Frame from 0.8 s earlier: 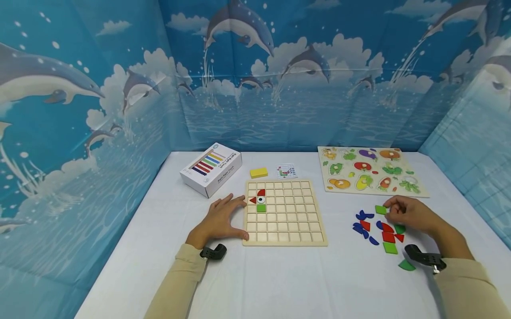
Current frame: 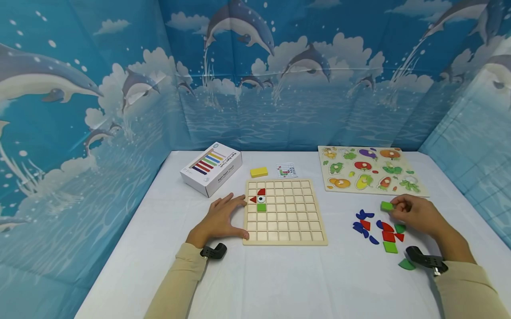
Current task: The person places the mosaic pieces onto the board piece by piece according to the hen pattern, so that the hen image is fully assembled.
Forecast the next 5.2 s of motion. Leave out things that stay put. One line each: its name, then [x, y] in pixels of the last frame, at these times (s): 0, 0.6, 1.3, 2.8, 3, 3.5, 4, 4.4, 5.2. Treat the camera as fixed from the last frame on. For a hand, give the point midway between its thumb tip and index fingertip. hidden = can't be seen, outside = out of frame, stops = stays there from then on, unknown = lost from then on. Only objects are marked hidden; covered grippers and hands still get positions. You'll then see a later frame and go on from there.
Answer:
light green square tile: [387, 206] [360, 197] [292, 198] [262, 216] stops
right hand: [397, 210] [371, 201] [304, 200] [274, 216] [273, 216] [274, 216] [276, 213] [289, 209] [367, 214]

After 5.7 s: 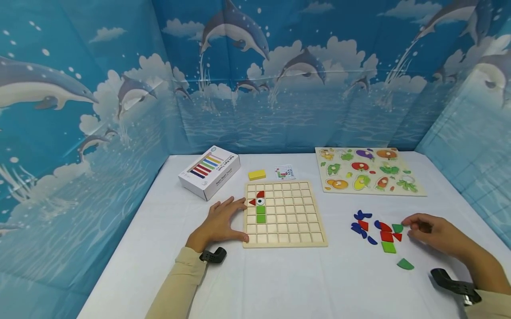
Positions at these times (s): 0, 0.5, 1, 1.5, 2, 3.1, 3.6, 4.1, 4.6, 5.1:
dark green quarter-circle tile: [398, 228] [397, 230] [394, 227] [396, 226] [396, 225] [362, 210] [308, 206] [270, 219] [263, 226] [262, 228]
right hand: [411, 229] [408, 232] [401, 228] [405, 229] [406, 228] [372, 213] [318, 209] [281, 221] [274, 230] [273, 230]

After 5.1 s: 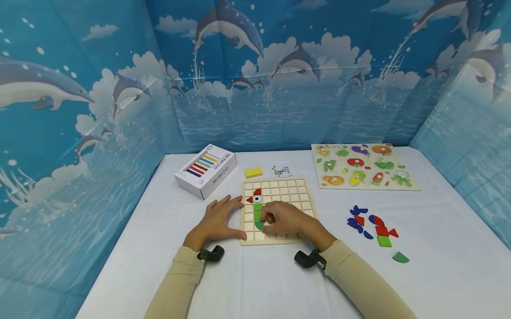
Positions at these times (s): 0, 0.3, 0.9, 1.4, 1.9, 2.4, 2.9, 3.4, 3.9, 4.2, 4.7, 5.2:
light green square tile: [384, 241] [384, 241] [384, 241] [384, 241] [384, 241] [384, 241] [384, 241] [385, 240] [383, 239] [384, 239] [369, 226] [327, 211]
right hand: [270, 227] [270, 226] [270, 226] [270, 226] [276, 223] [324, 223] [384, 238] [396, 241] [394, 242] [394, 243] [379, 230] [339, 214]

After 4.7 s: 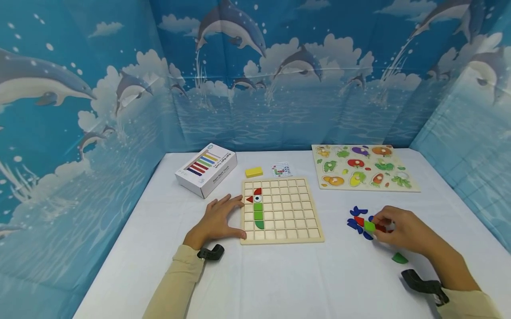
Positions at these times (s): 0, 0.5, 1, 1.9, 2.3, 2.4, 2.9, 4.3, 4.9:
light green square tile: [370, 227] [327, 212] [288, 213] [270, 224] stops
right hand: [380, 231] [339, 215] [299, 214] [281, 225] [280, 225] [280, 226] [280, 225] [401, 258] [398, 259]

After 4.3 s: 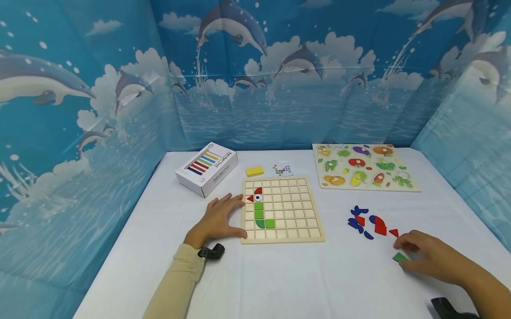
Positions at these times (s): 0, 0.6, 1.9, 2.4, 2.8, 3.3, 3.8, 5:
dark green quarter-circle tile: [401, 258] [398, 255] [374, 236] [326, 220] [295, 215] [282, 222] stops
right hand: [402, 257] [399, 259] [375, 240] [331, 222] [300, 217] [286, 224] [285, 225] [291, 220]

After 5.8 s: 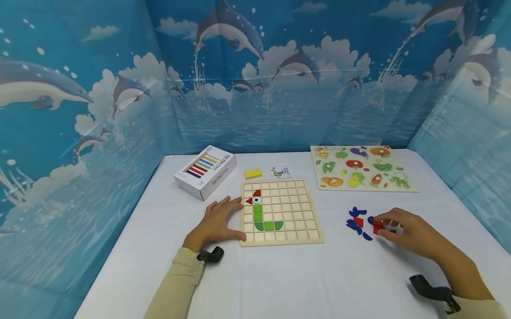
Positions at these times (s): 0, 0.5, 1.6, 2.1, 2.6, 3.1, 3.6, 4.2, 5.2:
red triangle tile: [393, 233] [393, 233] [392, 233] [383, 224] [345, 210] [300, 213] [273, 231] [271, 235] [270, 237]
right hand: [382, 230] [399, 237] [400, 237] [390, 228] [354, 213] [310, 214] [283, 232] [279, 237] [279, 237]

